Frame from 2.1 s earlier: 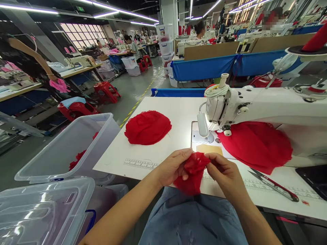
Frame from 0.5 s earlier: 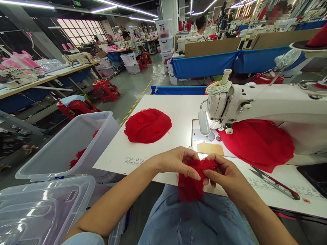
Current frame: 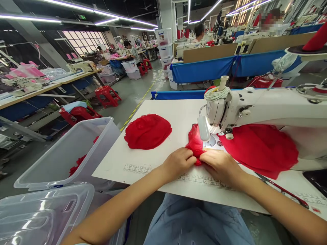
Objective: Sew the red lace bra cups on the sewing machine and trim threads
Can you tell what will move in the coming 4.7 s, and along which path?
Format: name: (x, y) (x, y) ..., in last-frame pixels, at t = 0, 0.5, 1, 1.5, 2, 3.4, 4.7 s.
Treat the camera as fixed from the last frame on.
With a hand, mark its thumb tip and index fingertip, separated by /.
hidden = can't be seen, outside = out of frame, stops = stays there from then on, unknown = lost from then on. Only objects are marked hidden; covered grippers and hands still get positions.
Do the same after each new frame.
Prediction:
red lace bra cup: (195, 144) (197, 143) (193, 151) (192, 151) (193, 151) (192, 169) (197, 163)
left hand: (192, 159)/(193, 166) (197, 150)/(195, 152) (183, 133)/(181, 134) (189, 141)/(189, 141) (186, 136)/(189, 139) (189, 142)/(187, 148) (199, 145)/(199, 146)
right hand: (203, 160)/(200, 165) (206, 159)/(202, 161) (204, 166)/(206, 170) (199, 167)/(212, 171) (206, 153)/(206, 157) (199, 161)/(195, 158) (201, 149)/(196, 154)

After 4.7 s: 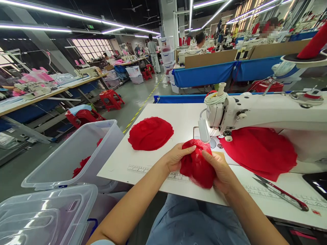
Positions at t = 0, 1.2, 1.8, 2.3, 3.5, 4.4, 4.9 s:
red lace bra cup: (198, 163) (188, 151) (193, 152) (194, 152) (195, 151) (188, 147) (188, 146)
left hand: (199, 146)/(200, 148) (186, 128)/(182, 132) (187, 129)/(185, 132) (182, 137)/(185, 139) (193, 149)/(194, 148) (199, 150)/(202, 156) (200, 151)/(202, 157)
right hand: (202, 150)/(197, 155) (186, 165)/(190, 174) (197, 157)/(196, 164) (213, 149)/(215, 160) (211, 151)/(217, 162) (207, 153)/(209, 165) (206, 153)/(207, 166)

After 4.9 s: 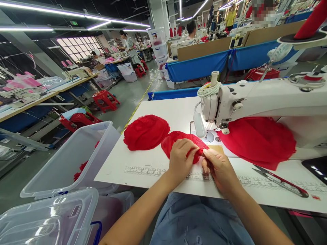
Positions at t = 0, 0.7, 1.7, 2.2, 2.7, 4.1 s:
red lace bra cup: (184, 143) (188, 147) (187, 171) (191, 175) (188, 174) (197, 144)
left hand: (196, 147)/(198, 152) (190, 143)/(189, 149) (193, 149)/(189, 157) (194, 150)/(187, 160) (200, 182)/(195, 175) (197, 141)/(198, 141)
right hand: (202, 148)/(205, 162) (202, 149)/(204, 159) (198, 158)/(200, 154) (196, 167)/(195, 152) (205, 171)/(200, 165) (205, 154)/(204, 156)

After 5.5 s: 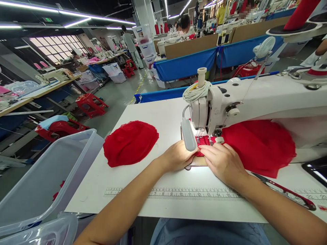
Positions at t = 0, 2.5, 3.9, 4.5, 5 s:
right hand: (207, 152)/(201, 153) (214, 150)/(209, 157) (212, 154)/(204, 154) (210, 148)/(204, 144) (210, 147)/(205, 149)

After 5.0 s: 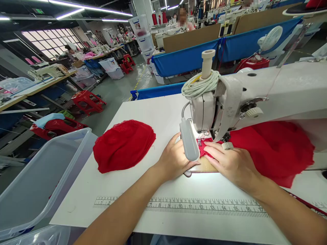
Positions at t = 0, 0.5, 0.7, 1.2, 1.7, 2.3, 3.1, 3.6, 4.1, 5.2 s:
left hand: (201, 162)/(196, 155) (193, 148)/(197, 154) (198, 154)/(198, 155) (200, 149)/(201, 154) (197, 148)/(199, 152) (196, 148)/(200, 152) (202, 156)/(201, 154) (202, 154)/(200, 149) (197, 149)/(202, 149) (202, 149)/(205, 153)
right hand: (214, 151)/(208, 153) (211, 149)/(205, 150) (210, 149)/(205, 152) (214, 151)/(212, 151) (205, 162)/(207, 169) (214, 144)/(210, 147) (214, 152)/(209, 157) (213, 146)/(212, 151) (218, 145)/(212, 149) (211, 145)/(207, 146)

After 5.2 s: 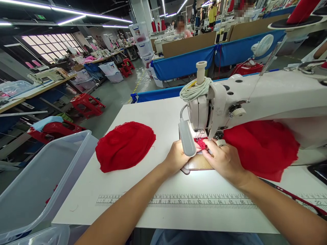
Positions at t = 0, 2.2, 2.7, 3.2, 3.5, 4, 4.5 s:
left hand: (199, 148)/(202, 152) (193, 152)/(190, 158) (194, 153)/(196, 158) (195, 152)/(196, 153) (192, 149)/(200, 152) (200, 151)/(196, 152) (199, 151)/(194, 156)
right hand: (207, 144)/(204, 146) (211, 153)/(203, 156) unknown

